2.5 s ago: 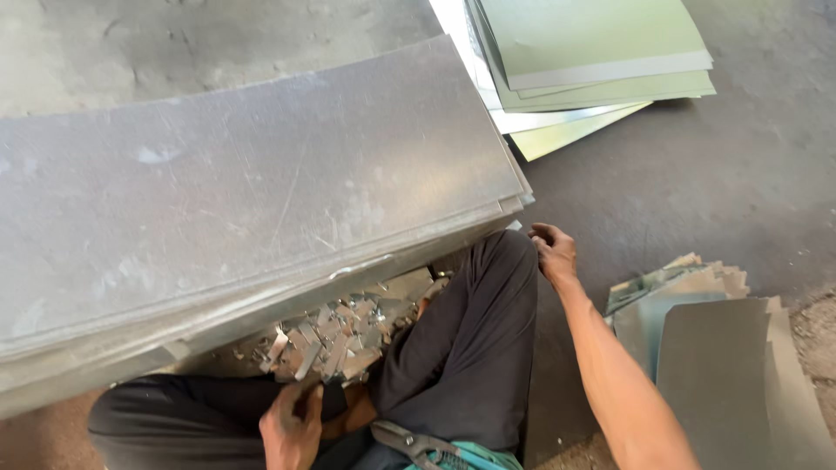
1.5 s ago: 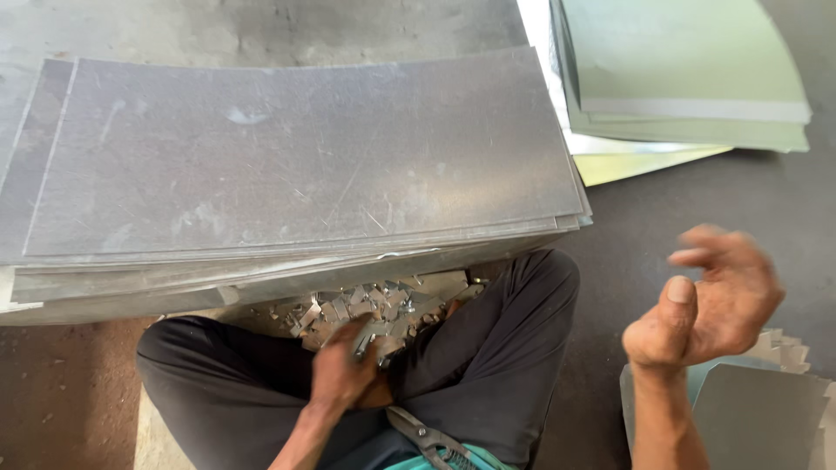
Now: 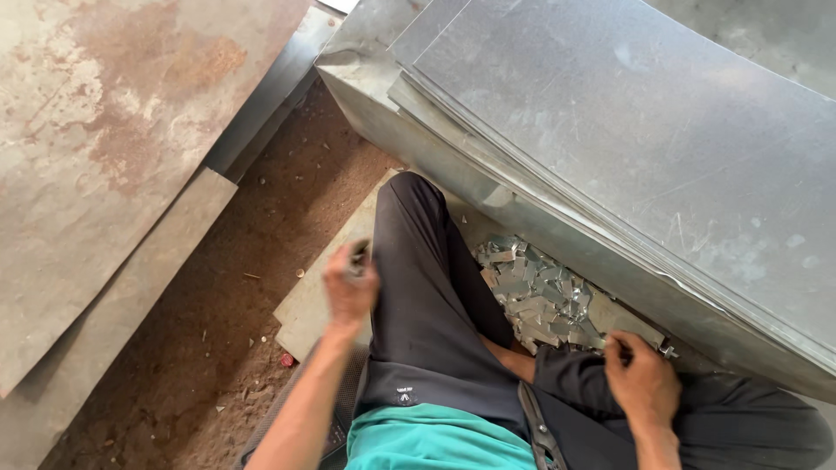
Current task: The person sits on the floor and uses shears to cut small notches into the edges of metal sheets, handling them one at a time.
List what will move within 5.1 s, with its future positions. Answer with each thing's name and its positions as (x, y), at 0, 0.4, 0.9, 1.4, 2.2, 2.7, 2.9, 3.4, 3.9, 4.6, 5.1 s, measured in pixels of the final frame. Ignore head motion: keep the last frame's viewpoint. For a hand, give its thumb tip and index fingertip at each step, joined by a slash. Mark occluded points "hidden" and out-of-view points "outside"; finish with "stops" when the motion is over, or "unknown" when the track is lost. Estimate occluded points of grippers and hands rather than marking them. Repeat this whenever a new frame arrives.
curved grey metal sheet: (666, 163) (666, 163) (666, 163) (718, 171) (824, 210) outside outside outside outside outside (815, 199)
teal-handled metal shears: (543, 437) (543, 437) (543, 437) (543, 437) (614, 427) (653, 429) (650, 436) outside (633, 430) outside (601, 342)
left hand: (373, 251)/(372, 241) (351, 287)/(345, 280) (549, 281)/(567, 255) (523, 61)/(505, 30) (619, 207)/(600, 154) (664, 382)/(664, 418) (647, 397)/(654, 438) outside (645, 385)/(673, 429) (543, 222)/(550, 228) (532, 252)/(532, 247)
right hand: (613, 342)/(616, 336) (584, 337)/(587, 331) (734, 392)/(739, 379) (562, 440)/(569, 444) (618, 427)/(592, 425) (618, 469)/(655, 457) outside outside (606, 436)/(606, 417) outside/(592, 464) (631, 414)/(593, 377)

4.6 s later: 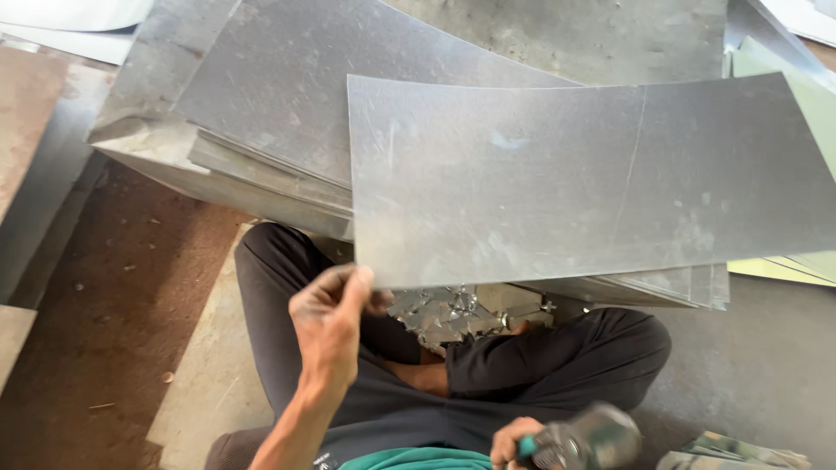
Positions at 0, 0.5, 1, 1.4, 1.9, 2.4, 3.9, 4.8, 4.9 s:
curved grey metal sheet: (588, 176) (555, 166) (529, 159) (540, 154) (589, 171) (531, 158) (511, 188) (566, 218) (570, 218)
teal-handled metal shears: (555, 444) (460, 345) (450, 323) (457, 328) (514, 430) (546, 433) outside (599, 454) (602, 454)
left hand: (357, 270)/(370, 269) (365, 297)/(366, 289) (361, 292)/(328, 298) (360, 301)/(329, 305) (391, 197)/(386, 240) (548, 309)/(554, 319) (545, 312)/(525, 349) (629, 379)/(623, 371) (639, 377)/(633, 370)
right hand: (506, 464)/(502, 449) (506, 401)/(471, 376) (500, 367)/(477, 342) (510, 356)/(513, 362) outside outside/(547, 468) outside outside outside

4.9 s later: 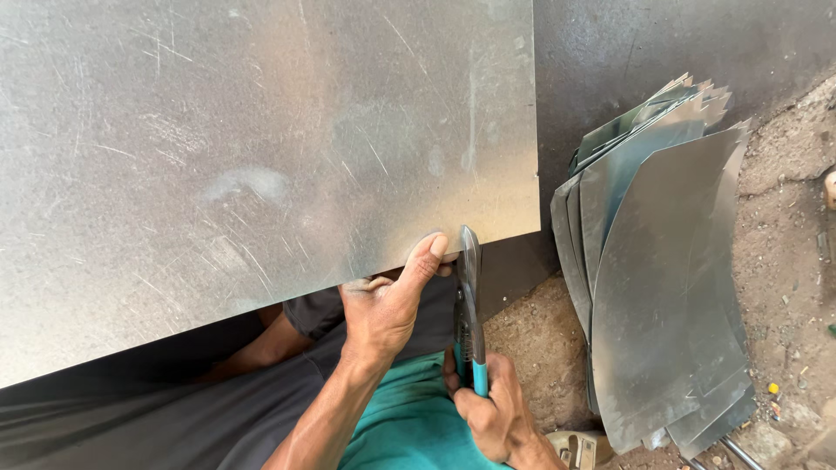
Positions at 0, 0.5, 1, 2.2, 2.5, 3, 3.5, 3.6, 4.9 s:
curved grey metal sheet: (196, 117) (62, 182) outside outside outside outside outside outside (37, 137)
teal-handled metal shears: (470, 324) (453, 359) (366, 375) (321, 392) (346, 375) (360, 371) (438, 319) (435, 327) (411, 355)
left hand: (439, 249)/(435, 238) (346, 277)/(347, 272) (161, 421)/(174, 408) (176, 411)/(186, 410) (172, 418)/(187, 413) (138, 432)/(129, 414) (228, 296)/(228, 259) (272, 279)/(263, 244) (340, 263)/(332, 244)
right hand: (463, 397)/(456, 382) (485, 431)/(478, 416) (415, 437)/(377, 385) (368, 441)/(344, 404) (383, 422)/(367, 378) (400, 413)/(383, 368) (429, 389)/(421, 372) (419, 405)/(405, 366) (413, 437)/(395, 415)

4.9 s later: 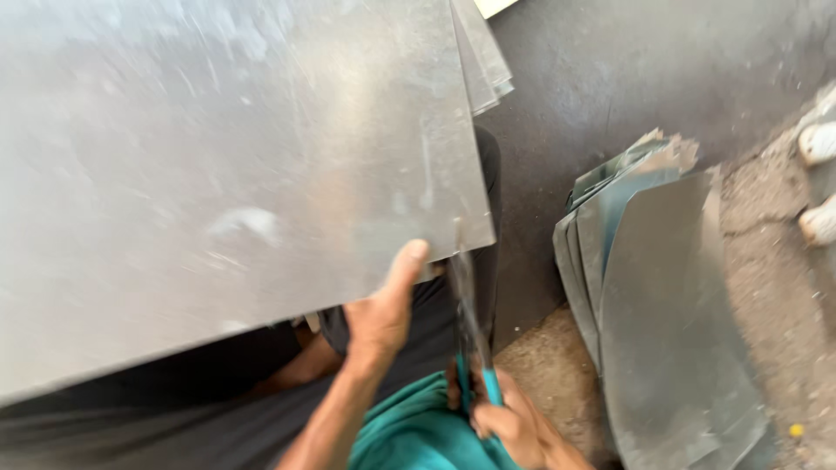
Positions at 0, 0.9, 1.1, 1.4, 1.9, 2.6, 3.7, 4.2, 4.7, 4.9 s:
curved grey metal sheet: (196, 157) (146, 179) (147, 179) (146, 179) (58, 222) (62, 235) outside outside (108, 213) (125, 229)
teal-handled metal shears: (473, 339) (460, 316) (462, 315) (463, 314) (470, 350) (454, 337) (444, 334) (453, 306) hidden hidden
left hand: (417, 247)/(407, 234) (417, 254)/(403, 242) (417, 258)/(408, 243) (421, 254)/(409, 243) (316, 327)/(306, 309) (300, 348)/(292, 335) (206, 375)/(208, 365) (56, 406)/(87, 392) (218, 387)/(220, 370) (234, 382)/(229, 360)
right hand: (485, 412)/(463, 396) (473, 391)/(443, 329) (476, 378)/(466, 363) (475, 375)/(472, 369) (498, 399)/(492, 386) (505, 374)/(468, 341) (503, 361)/(493, 357) (481, 348)/(479, 344) (348, 302)/(341, 305) (345, 287)/(335, 289)

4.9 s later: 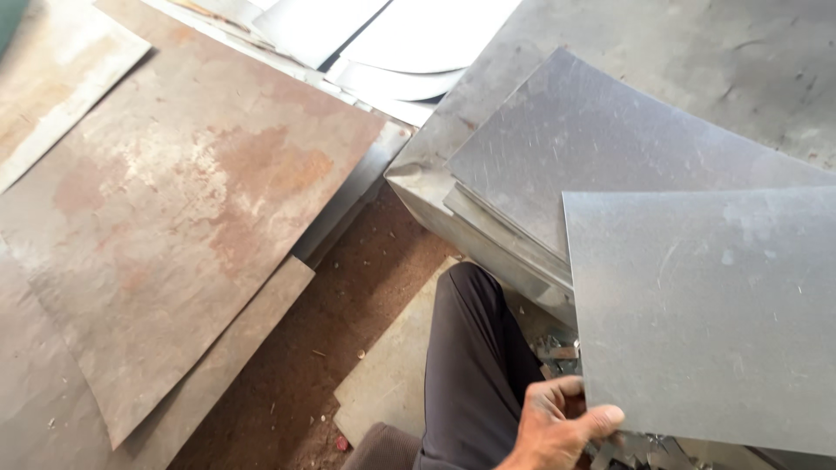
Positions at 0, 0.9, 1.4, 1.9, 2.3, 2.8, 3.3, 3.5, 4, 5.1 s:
curved grey metal sheet: (738, 320) outside (814, 287) (811, 294) (693, 280) (697, 309) (685, 302) (688, 290) (689, 290) (739, 340)
left hand: (616, 413)/(616, 396) (606, 392)/(603, 359) (612, 390)/(606, 346) (608, 347)/(591, 371) (626, 384)/(621, 417) outside outside outside outside outside
right hand: (641, 452)/(637, 443) outside outside outside outside outside outside outside outside outside

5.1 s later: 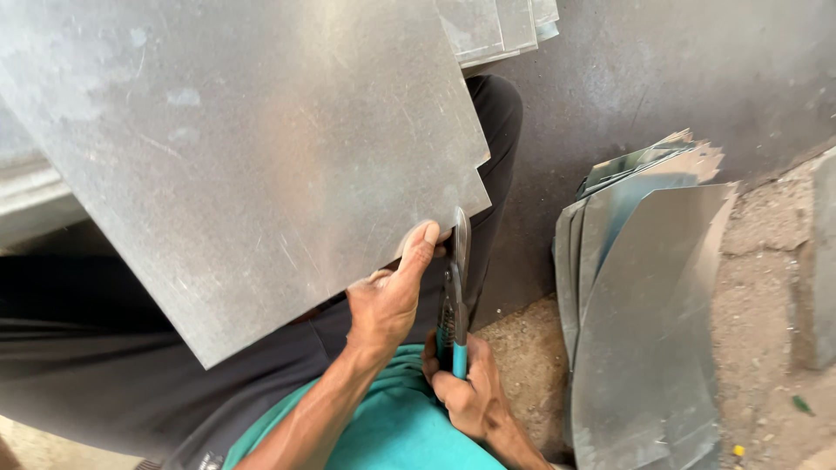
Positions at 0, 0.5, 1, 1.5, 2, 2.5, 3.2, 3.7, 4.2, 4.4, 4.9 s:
curved grey metal sheet: (222, 98) outside outside outside outside outside outside outside (616, 283) (666, 355) (732, 360)
teal-handled metal shears: (455, 309) (432, 323) (281, 379) (424, 328) (460, 347) (411, 353) (394, 352) (378, 337) stops
left hand: (429, 239)/(429, 228) (117, 364)/(120, 352) (108, 426)/(65, 369) (219, 365)/(226, 332) (295, 335)/(299, 333) (177, 346)/(186, 325) (195, 370)/(193, 336) (298, 275)/(307, 266) (574, 378)/(552, 392) (644, 437)/(627, 425) outside
right hand: (440, 378)/(431, 363) (463, 391)/(419, 351) outside (423, 402)/(408, 378) (456, 392)/(458, 362) (428, 434)/(424, 409) (405, 408)/(411, 393) (501, 270)/(490, 259) outside (673, 417)/(705, 426) (547, 314)/(545, 295)

